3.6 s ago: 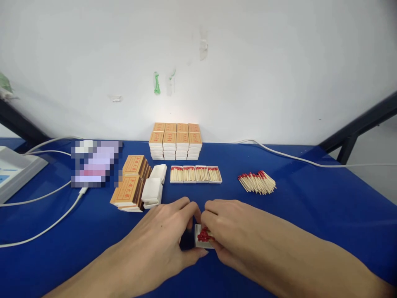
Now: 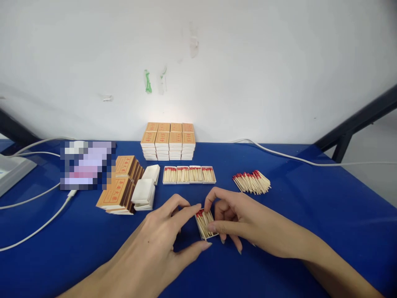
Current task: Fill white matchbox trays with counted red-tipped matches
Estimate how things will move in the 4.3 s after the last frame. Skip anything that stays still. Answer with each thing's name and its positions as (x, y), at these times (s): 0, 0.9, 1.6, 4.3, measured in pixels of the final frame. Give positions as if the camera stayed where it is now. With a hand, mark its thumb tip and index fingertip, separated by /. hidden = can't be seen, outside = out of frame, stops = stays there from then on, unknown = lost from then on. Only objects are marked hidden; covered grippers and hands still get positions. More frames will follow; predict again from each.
left hand: (204, 237)/(209, 213) (203, 228)/(206, 215) (203, 240)/(204, 216) (187, 207)/(201, 216)
right hand: (203, 227)/(210, 218) (198, 223)/(202, 212) (203, 235)/(202, 214) unknown

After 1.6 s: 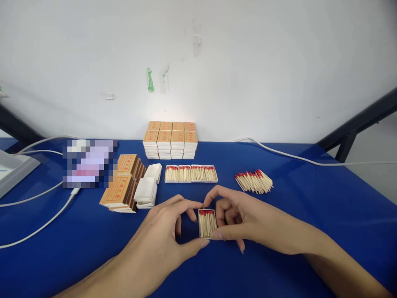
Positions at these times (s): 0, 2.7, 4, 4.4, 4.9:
white matchbox tray with red-tipped matches: (208, 223) hidden (203, 222) (205, 220) (228, 177)
left hand: (205, 239)/(206, 215) (190, 205)/(204, 214) (184, 217)/(190, 226) (186, 222)/(192, 229) (188, 223)/(193, 233)

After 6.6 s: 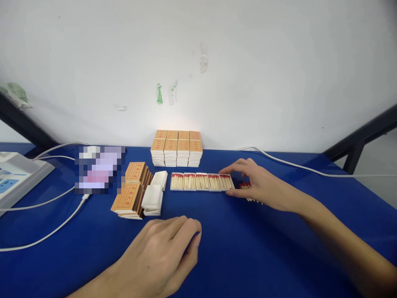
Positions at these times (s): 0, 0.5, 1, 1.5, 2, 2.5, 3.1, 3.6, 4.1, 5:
empty white matchbox tray: (159, 178) (159, 178) (159, 178) (159, 178) (159, 178) (164, 173) (193, 209) (196, 232) (198, 235) (198, 234)
left hand: (194, 234)/(201, 241) (194, 234)/(202, 240) (198, 245)/(207, 256) (196, 252)/(203, 258) (196, 252)/(202, 259) (195, 251)/(202, 258) (195, 248)/(201, 259) (198, 252)/(208, 229) (197, 240)/(209, 229) (199, 242)/(210, 232)
right hand: (224, 191)/(218, 176) (224, 192)/(218, 177) (205, 182)/(199, 177) (166, 188)/(160, 185) (167, 182)/(164, 187) (170, 175)/(169, 183) (201, 216)/(203, 225) (222, 197)/(222, 202) (231, 181)/(227, 175) (229, 189)/(225, 171)

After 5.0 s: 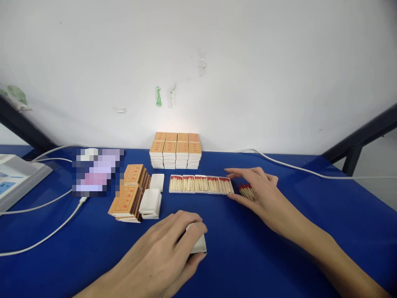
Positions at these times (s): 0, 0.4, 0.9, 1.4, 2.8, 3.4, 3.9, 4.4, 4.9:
left hand: (197, 246)/(209, 236) (197, 246)/(208, 236) (197, 247)/(208, 233) (195, 246)/(207, 229) stops
right hand: (229, 191)/(224, 173) (228, 190)/(224, 173) (227, 191)/(223, 174) (228, 192)/(224, 174) (227, 190)/(223, 174) (227, 190)/(223, 174) (230, 189)/(227, 171) (231, 187)/(227, 170) (238, 180)/(236, 168)

